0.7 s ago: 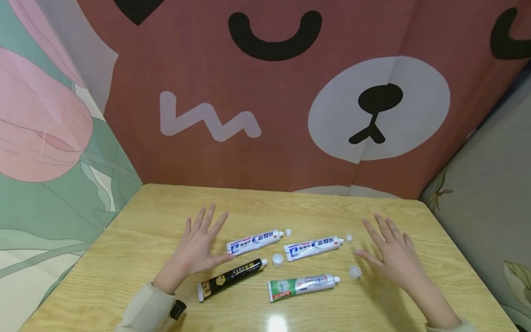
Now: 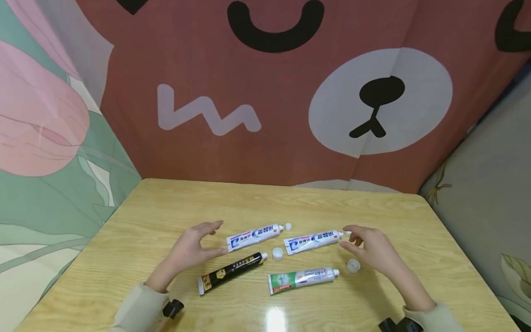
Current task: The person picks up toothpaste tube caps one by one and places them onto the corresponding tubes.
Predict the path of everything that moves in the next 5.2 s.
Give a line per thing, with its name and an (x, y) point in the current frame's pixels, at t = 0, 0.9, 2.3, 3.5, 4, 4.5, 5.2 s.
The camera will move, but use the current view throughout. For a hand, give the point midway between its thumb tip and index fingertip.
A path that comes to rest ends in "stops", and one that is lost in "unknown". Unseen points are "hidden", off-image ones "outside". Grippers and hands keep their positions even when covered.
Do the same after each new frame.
black and gold toothpaste tube: (233, 271) (233, 271) (233, 271) (235, 272) (235, 271) (235, 267) (238, 258)
left hand: (227, 237) (225, 244) (228, 266) (228, 276) (229, 280) (228, 271) (230, 263)
right hand: (344, 238) (313, 245) (283, 254) (280, 256) (280, 256) (282, 255) (286, 255)

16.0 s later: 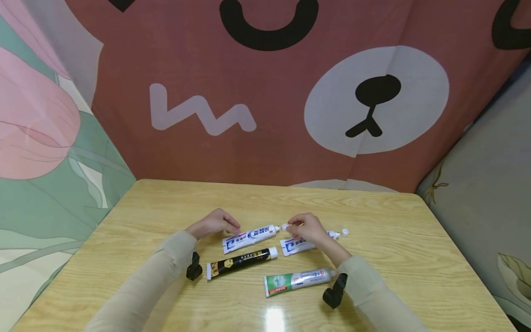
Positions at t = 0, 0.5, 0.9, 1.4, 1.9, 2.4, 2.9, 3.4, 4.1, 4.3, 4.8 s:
left hand: (242, 231) (246, 240) (245, 242) (246, 241) (248, 238) (249, 237) (248, 233) (248, 233) (249, 233) (249, 233) (253, 235)

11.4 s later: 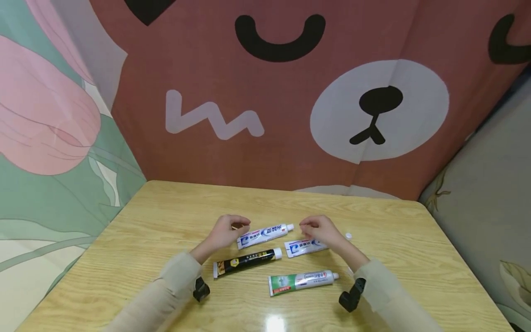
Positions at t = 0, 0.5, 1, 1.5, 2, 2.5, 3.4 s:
left hand: (252, 227) (262, 236) (275, 244) (292, 256) (302, 265) (306, 273) (306, 286)
right hand: (303, 227) (314, 235) (331, 241) (344, 247) (351, 255) (355, 263) (354, 270)

